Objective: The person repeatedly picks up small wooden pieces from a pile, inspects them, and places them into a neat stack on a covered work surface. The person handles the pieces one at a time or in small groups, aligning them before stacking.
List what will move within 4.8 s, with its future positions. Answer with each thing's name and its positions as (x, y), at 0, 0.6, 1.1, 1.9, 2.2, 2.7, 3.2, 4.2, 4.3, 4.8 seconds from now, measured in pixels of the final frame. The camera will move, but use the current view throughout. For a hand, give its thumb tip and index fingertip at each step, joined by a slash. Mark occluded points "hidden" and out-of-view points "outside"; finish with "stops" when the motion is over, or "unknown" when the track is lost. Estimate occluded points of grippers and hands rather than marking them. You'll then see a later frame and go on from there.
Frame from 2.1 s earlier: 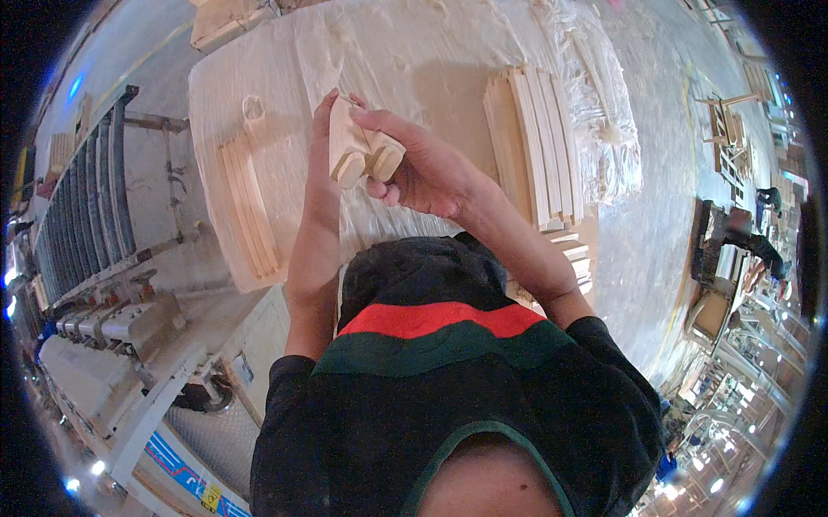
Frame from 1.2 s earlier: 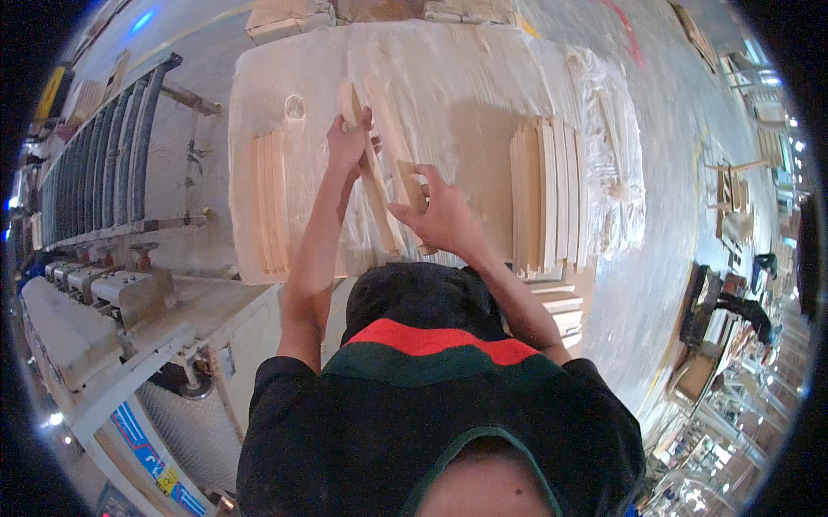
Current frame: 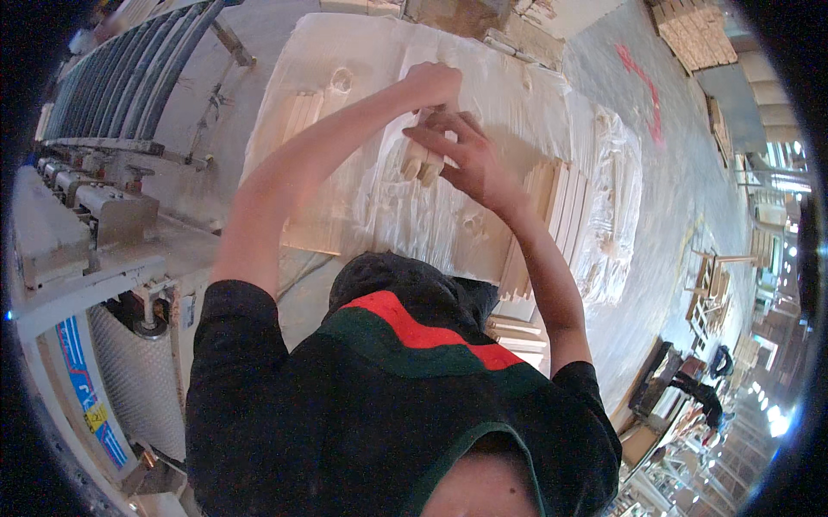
pair of wooden slats: (428, 140) (395, 141) (325, 140) (312, 151) (312, 147) (312, 161) hidden hidden hidden hidden
pair of wooden slats: hidden hidden hidden (567, 216) (568, 216) (570, 222) (482, 135) (470, 194) (468, 192) (457, 186)
pair of wooden slats: hidden hidden hidden hidden hidden hidden (452, 176) (442, 241) (441, 241) (420, 222)
left hand: (441, 108)/(440, 94) (408, 116)/(405, 106) (333, 162)/(327, 136) (329, 162)/(294, 129) (328, 163)/(297, 129) (375, 158)/(347, 124) (455, 221)/(475, 133) (456, 284)/(472, 150) (455, 283)/(470, 149) (445, 282)/(456, 157)
right hand: (445, 164)/(410, 130) (415, 170)/(393, 129) (486, 207)/(495, 185) (542, 237)/(587, 235) (544, 238)/(588, 235) (551, 241)/(581, 232) (433, 223)/(500, 144) (434, 265)/(497, 163) (436, 264)/(494, 162) (422, 243)/(478, 151)

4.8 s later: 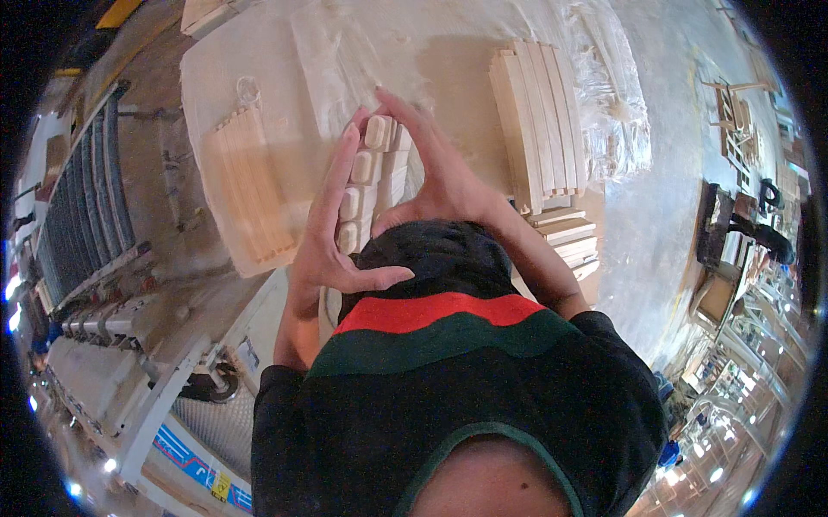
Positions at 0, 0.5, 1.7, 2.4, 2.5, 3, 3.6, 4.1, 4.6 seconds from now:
pair of wooden slats: (379, 153) (434, 134) (327, 154) (294, 159) (292, 161) (296, 154) (287, 173) (268, 211) (268, 211)
pair of wooden slats: (357, 217) (361, 198) (262, 209) (280, 323) (278, 319) (281, 315) (279, 311) (238, 221) (376, 247)
left hand: (417, 268)/(353, 125) (409, 261)/(345, 132) (266, 192)/(256, 183) (255, 332)/(240, 330) (255, 329)/(240, 327) (258, 322)/(244, 320) (257, 322)/(244, 305) (167, 206)/(181, 170) (243, 40)/outside
right hand: (382, 226)/(383, 96) (415, 160)/(413, 116) (342, 158)/(310, 149) (324, 228)/(306, 219) (317, 217)/(306, 187) (290, 179)/(306, 145) (285, 187)/(294, 157) (436, 284)/(296, 186) (385, 313)/(533, 72)

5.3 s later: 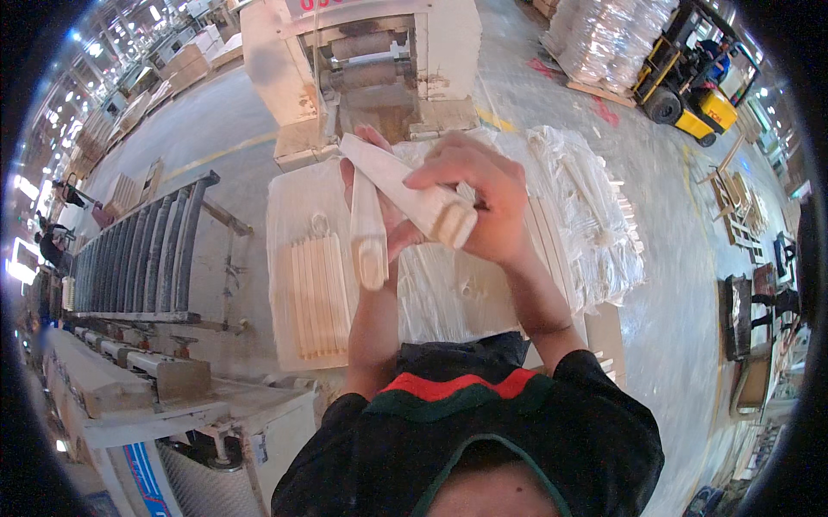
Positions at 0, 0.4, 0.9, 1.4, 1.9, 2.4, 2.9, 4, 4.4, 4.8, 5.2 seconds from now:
pair of wooden slats: (388, 207) (378, 222) (359, 235) (361, 288) (355, 293) stops
bundle of three wooden slats: hidden hidden hidden hidden hidden (555, 248) (555, 248) (557, 251) (506, 235) (499, 250) (454, 283)
left hand: (349, 158)/(362, 137) (321, 150)/(343, 122) (335, 155)/(365, 150) (373, 266)/(349, 251) (366, 270)/(344, 245) (362, 273)/(346, 251) (407, 263)/(389, 239) (456, 276)/(455, 262) (495, 258)/(524, 234) (465, 284)/(475, 248) (456, 307)/(457, 277)
right hand: (405, 230)/(417, 181) (377, 266)/(393, 208) (400, 280)/(346, 265) (367, 331)/(364, 327) (401, 323)/(388, 310) (571, 272)/(597, 265) (557, 282)/(576, 278) (562, 276)/(576, 285) (531, 273)/(539, 264) (535, 231)/(505, 210) (449, 298)/(446, 268)

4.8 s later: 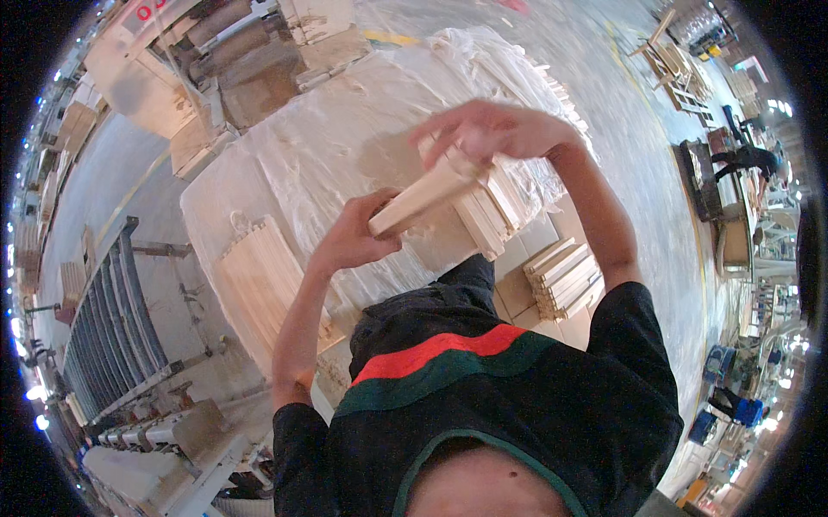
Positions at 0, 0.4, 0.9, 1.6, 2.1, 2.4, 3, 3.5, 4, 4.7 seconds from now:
bundle of three wooden slats: (427, 191) (391, 240) (381, 265) (358, 263) (373, 229) (358, 210) (342, 210) (330, 254) (367, 245) (380, 250)
left hand: (401, 242)/(400, 196) (403, 264)/(392, 230) (400, 280)/(386, 237) (389, 270)/(358, 238) (375, 263)/(340, 237) (291, 200)/(315, 205) (352, 206)/(339, 198) (382, 248)/(355, 236) (387, 264)/(360, 233) (398, 266)/(356, 236)
right hand: (461, 171)/(417, 148) (388, 266)/(373, 234) (391, 292)/(365, 245) (376, 284)/(361, 235) (379, 242)/(379, 212) (383, 251)/(375, 237) (506, 289)/(552, 189) (582, 363)/(623, 259) (378, 263)/(357, 228) (367, 270)/(387, 242)

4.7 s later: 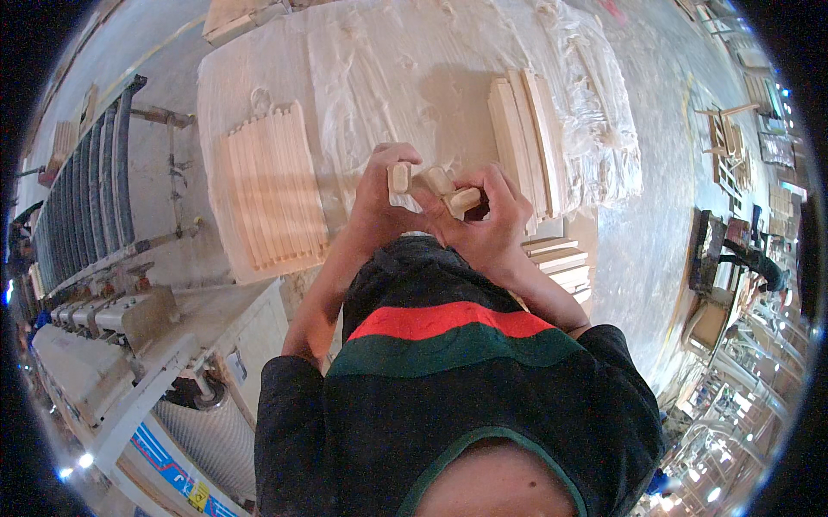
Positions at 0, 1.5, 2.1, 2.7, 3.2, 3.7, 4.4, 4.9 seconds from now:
bundle of three wooden slats: (432, 186) (351, 163) (356, 153) (369, 158) (359, 156) (377, 145) (381, 128) (380, 133)
left hand: (443, 211)/(415, 160) (331, 160)/(286, 162) (377, 191)/(338, 165) (357, 182)/(342, 161) (370, 176)/(346, 159) (368, 135)/(379, 136) (369, 100)/(383, 99) (378, 121)/(386, 125)
right hand: (417, 206)/(453, 182) (379, 176)/(372, 137) (353, 165)/(348, 164) (377, 168)/(397, 160) (365, 162)/(376, 153) (378, 104)/(395, 106) (370, 118)/(366, 84) (385, 103)/(396, 100)

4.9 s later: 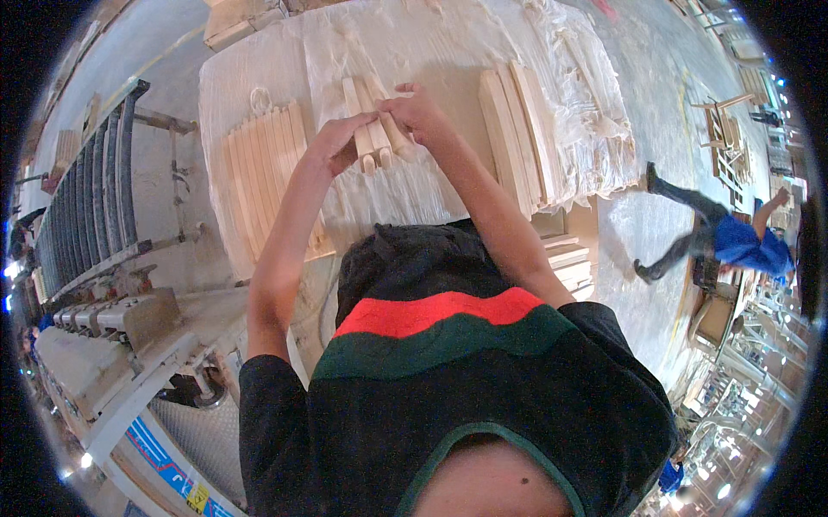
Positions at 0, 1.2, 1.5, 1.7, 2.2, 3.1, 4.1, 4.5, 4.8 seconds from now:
bundle of three wooden slats: (375, 127) (323, 143) (316, 148) (317, 144) (322, 151) (333, 160) stops
bundle of three wooden slats: hidden hidden hidden hidden hidden (514, 129) (433, 122) (434, 175) (441, 209)
left hand: (372, 113)/(380, 118) (347, 181)/(337, 171) (349, 174)/(331, 161) (350, 175)/(336, 163) (354, 176)/(322, 154) (372, 170)/(345, 142) (445, 159)/(445, 128) (461, 206)/(451, 149) (475, 249)/(457, 167)
right hand: (379, 98)/(391, 96) (341, 167)/(348, 154) (340, 166)/(341, 153) (348, 166)/(341, 152) (370, 160)/(367, 152) (498, 159)/(536, 131) (417, 184)/(464, 119) (441, 198)/(456, 147) (453, 223)/(453, 178)

